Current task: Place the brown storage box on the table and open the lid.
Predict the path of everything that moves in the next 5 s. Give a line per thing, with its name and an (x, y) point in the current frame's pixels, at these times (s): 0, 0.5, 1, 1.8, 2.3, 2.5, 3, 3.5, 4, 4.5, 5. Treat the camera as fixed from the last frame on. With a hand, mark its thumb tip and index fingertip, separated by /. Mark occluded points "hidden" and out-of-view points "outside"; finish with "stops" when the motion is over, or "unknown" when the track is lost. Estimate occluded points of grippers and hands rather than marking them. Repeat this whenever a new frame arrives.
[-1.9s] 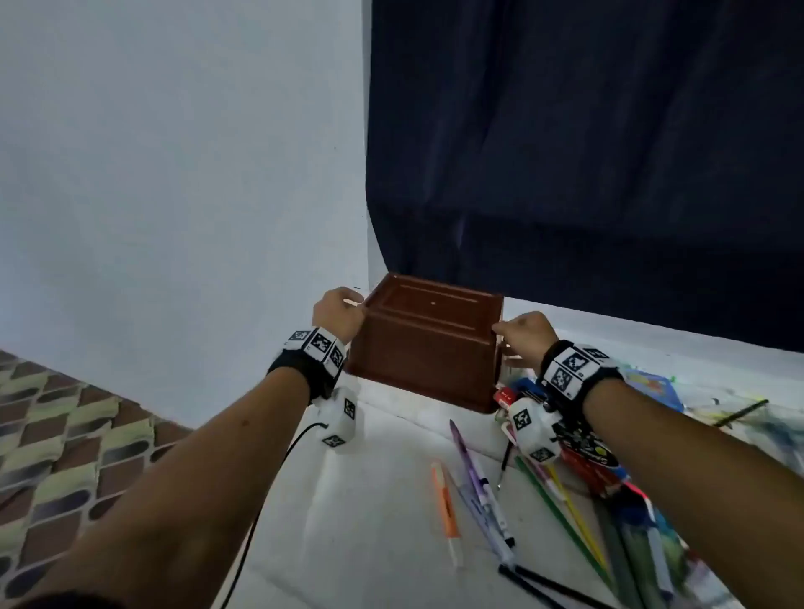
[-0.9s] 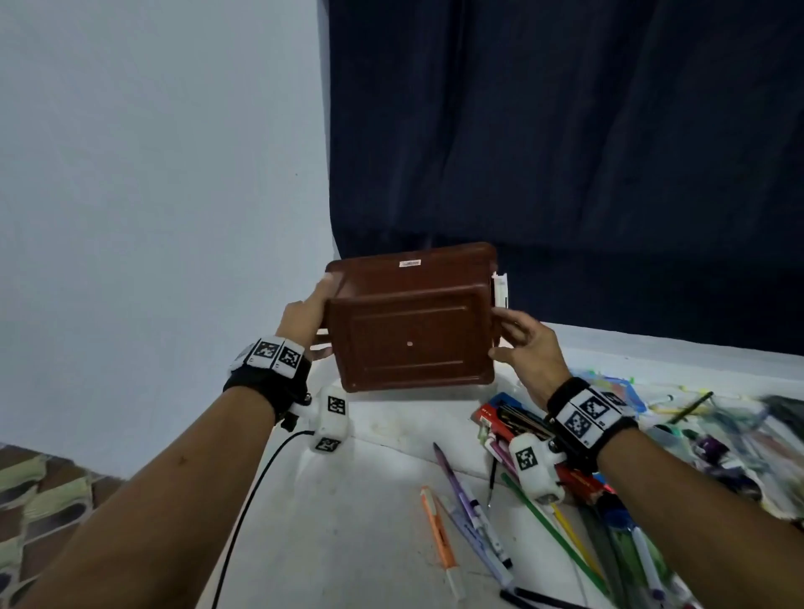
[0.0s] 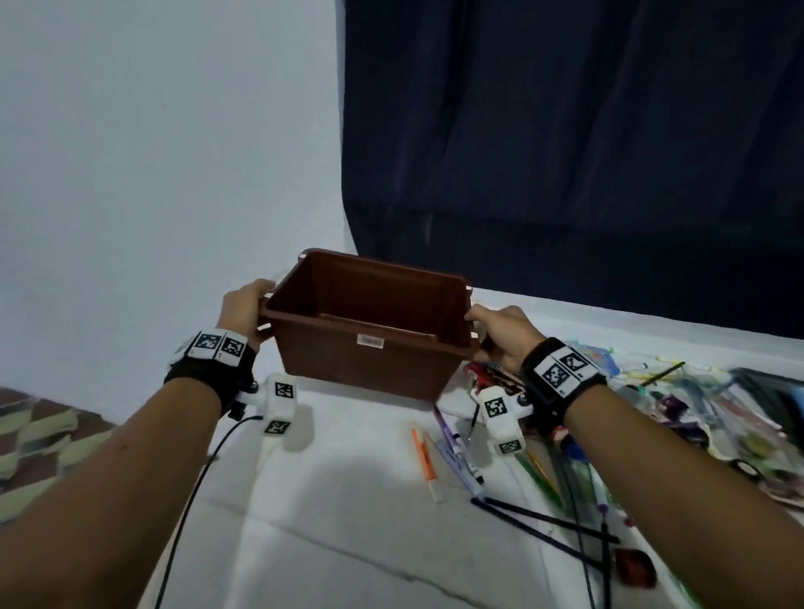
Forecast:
brown storage box: (372, 324) (324, 415) (426, 422) (380, 438) stops
gray storage box lid: (766, 396) (766, 396) (766, 396) (766, 396) (766, 396) (766, 396) (766, 396) (766, 396) (766, 396) (766, 396) (782, 434)
light blue and cream carton: hidden hidden outside outside outside outside outside outside (791, 423) (680, 393) (659, 390)
clear plastic case with labels: hidden hidden hidden outside outside outside outside outside outside (740, 407) (707, 396)
left hand: (273, 287)/(276, 290) (211, 404)/(207, 410) (323, 405)/(321, 396) (249, 419)/(243, 423) (284, 390)/(285, 356) (415, 394)/(416, 377) outside outside (781, 409)/(776, 408) (695, 372)/(671, 346) outside
right hand: (464, 318)/(464, 324) (425, 417)/(426, 413) (538, 452)/(551, 458) (475, 469)/(490, 492) (508, 473)/(509, 483) (607, 479)/(603, 481) outside outside outside outside outside

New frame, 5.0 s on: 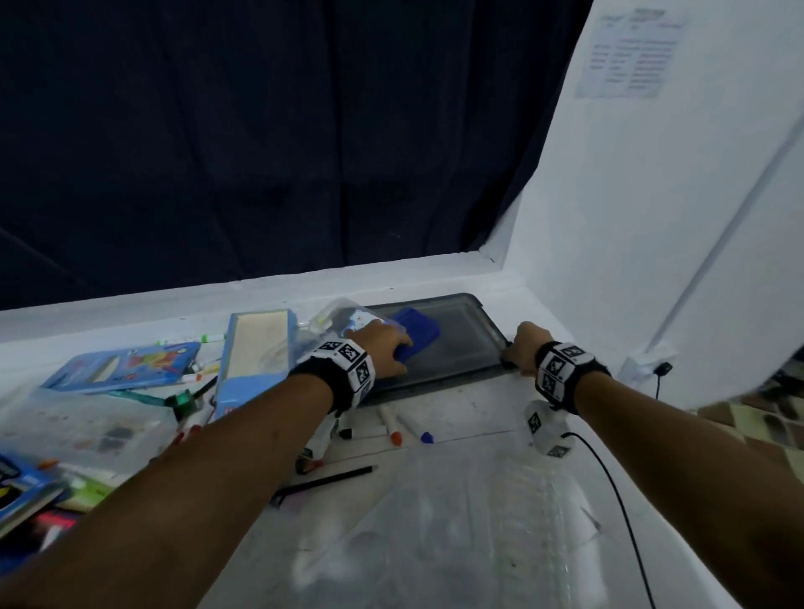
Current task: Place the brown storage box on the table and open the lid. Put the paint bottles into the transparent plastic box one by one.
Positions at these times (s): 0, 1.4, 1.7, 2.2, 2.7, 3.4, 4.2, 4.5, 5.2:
gray storage box lid: (433, 342) (386, 312) (303, 305) outside outside outside outside outside outside
dark blue plastic piece: (415, 330) (376, 333) stops
left hand: (403, 366)/(406, 345) (257, 310)/(266, 317) (123, 311)/(134, 319) outside outside outside outside outside outside
right hand: (502, 360)/(517, 356) (496, 350)/(486, 334) (421, 335)/(419, 305) (2, 358)/outside outside outside outside outside (15, 505)/(25, 509)

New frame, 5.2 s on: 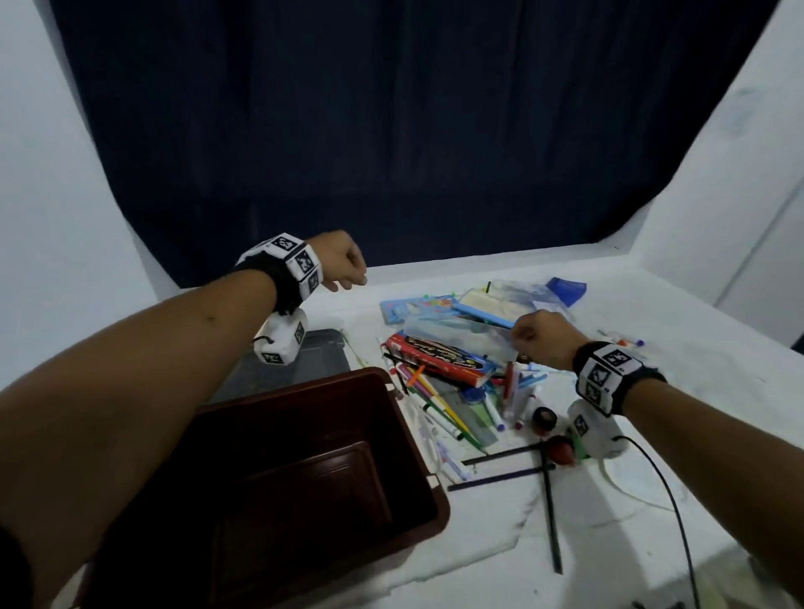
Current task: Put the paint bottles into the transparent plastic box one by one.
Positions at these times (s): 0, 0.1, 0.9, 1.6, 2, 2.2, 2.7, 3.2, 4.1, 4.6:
long transparent plastic box: (459, 337) (459, 337) (459, 337) (473, 329) (471, 313) (501, 308) (613, 340) (727, 509) (642, 428) (642, 374)
small clear plastic container: hidden hidden (678, 377) (644, 340) stops
white plastic lid: (641, 477) (641, 477) (642, 462) (655, 461) stops
left hand: (364, 282)/(362, 278) (408, 282)/(405, 280) (634, 433)/(619, 408) (517, 367)/(504, 350) (520, 320)/(528, 319) (544, 316)/(551, 315) (607, 360)/(595, 312) (775, 574)/(679, 488) (661, 460)/(611, 407) (648, 398)/(610, 353)
right hand: (517, 342)/(516, 346) (549, 343)/(546, 346) (714, 413)/(681, 367) (579, 354)/(561, 351) (544, 301)/(540, 323) (572, 287)/(559, 306) (682, 329)/(678, 339) (787, 474)/outside (714, 413)/(700, 404) (714, 363)/(693, 357)

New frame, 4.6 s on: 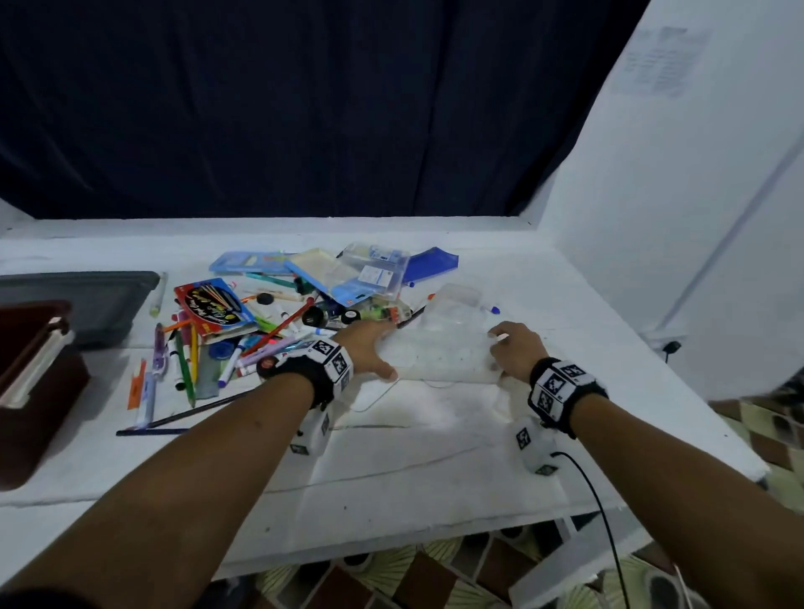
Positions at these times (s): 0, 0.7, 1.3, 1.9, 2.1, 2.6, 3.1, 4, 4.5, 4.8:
long transparent plastic box: (440, 353) (384, 438) (363, 437) (369, 456) stops
red paint bottle: (259, 413) (259, 413) (259, 413) (259, 413) (259, 413) (260, 416) (263, 390) (289, 437) stops
green paint bottle: (277, 402) (277, 402) (277, 402) (277, 402) (277, 402) (275, 387) (296, 376) (328, 432) (318, 430) (313, 435)
left hand: (397, 375)/(392, 324) (335, 486)/(324, 410) (320, 491)/(299, 411) (246, 404)/(247, 391) (254, 398)/(251, 390) (271, 410)/(262, 405) (258, 378)/(267, 384) (291, 447)/(291, 429) (288, 456)/(301, 405) (286, 486)/(288, 446)
right hand: (503, 349)/(489, 340) (429, 445)/(437, 402) (417, 479)/(410, 408) (322, 400)/(330, 386) (301, 377)/(308, 380) (273, 377)/(292, 381) (301, 374)/(311, 371) (316, 436)/(329, 418) (308, 429)/(315, 411) (308, 443)/(306, 422)

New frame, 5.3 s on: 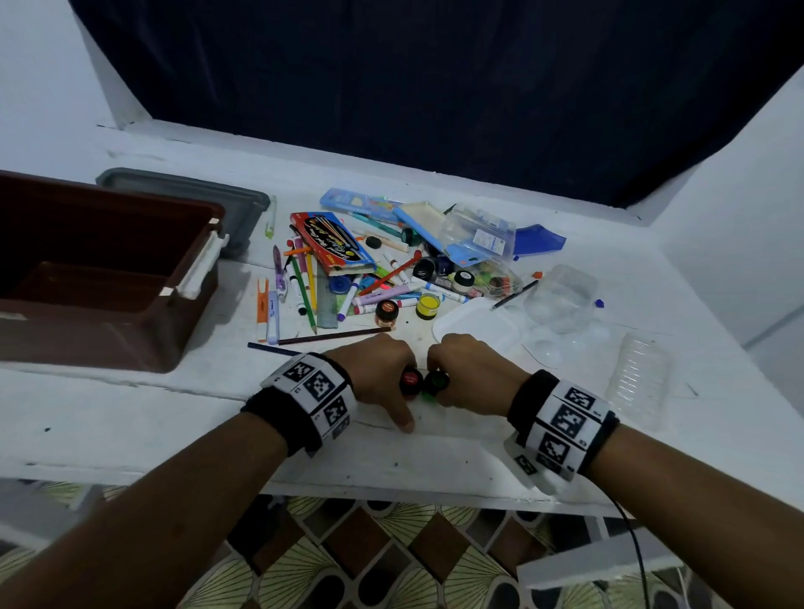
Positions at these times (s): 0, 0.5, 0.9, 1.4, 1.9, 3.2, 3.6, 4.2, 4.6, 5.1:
orange-brown paint bottle: (387, 313) (387, 313) (388, 311) (389, 309) (395, 296) (470, 392) (470, 389) (464, 389) stops
yellow paint bottle: (427, 306) (427, 306) (427, 306) (428, 306) (431, 300) (497, 399) (498, 392) (489, 389) (488, 391) (487, 396)
left hand: (418, 425)/(411, 383) (417, 425)/(414, 376) (411, 350)/(407, 325) (396, 316)/(394, 311) (403, 303)/(402, 294) (474, 397)/(474, 382) (471, 436)/(463, 388) (466, 433)/(465, 379) (468, 435)/(471, 378) (468, 340)/(464, 322)
right hand: (434, 387)/(438, 371) (429, 395)/(434, 371) (437, 342)/(439, 330) (433, 308)/(428, 295) (434, 298)/(426, 291) (492, 408)/(494, 388) (497, 403)/(496, 380) (487, 401)/(485, 380) (491, 396)/(486, 388) (504, 338)/(501, 326)

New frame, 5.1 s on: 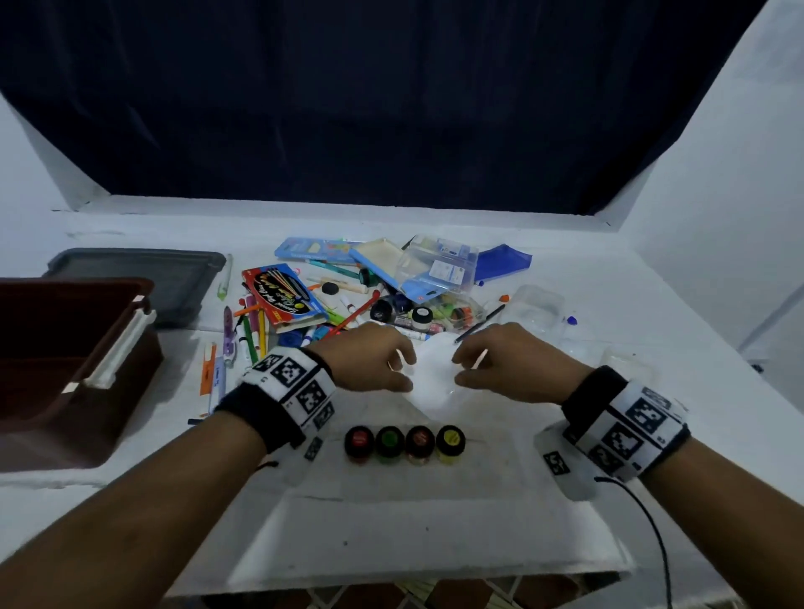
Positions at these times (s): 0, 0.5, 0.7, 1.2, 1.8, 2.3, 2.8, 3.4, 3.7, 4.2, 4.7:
light blue and cream carton: (393, 267) (393, 267) (393, 267) (393, 267) (393, 267) (393, 267) (393, 267) (393, 267) (393, 267) (393, 267) (414, 259)
black paint bottle: (382, 310) (388, 305) (385, 305) (388, 299) (405, 339) (469, 403) (489, 424) (477, 433) (470, 443) stops
white paint bottle: (422, 315) (424, 311) (419, 310) (431, 303) (473, 359) (511, 417) (505, 424) (500, 430) (499, 441) stops
left hand: (415, 384)/(415, 362) (392, 310)/(385, 305) (388, 311)/(383, 302) (394, 302)/(384, 288) (428, 351)/(430, 344) (477, 418)/(484, 393) (490, 439)/(486, 423) (495, 451)/(482, 420) (496, 418)/(482, 400) (425, 302)/(412, 292) (433, 272)/(405, 263)
right hand: (453, 377)/(452, 363) (427, 315)/(421, 314) (423, 314)/(419, 313) (431, 313)/(434, 310) (471, 372)/(466, 346) (512, 435)/(497, 407) (516, 443)/(507, 420) (510, 451)/(503, 420) (509, 422)/(498, 400) (446, 303)/(458, 285) (451, 282)/(451, 266)

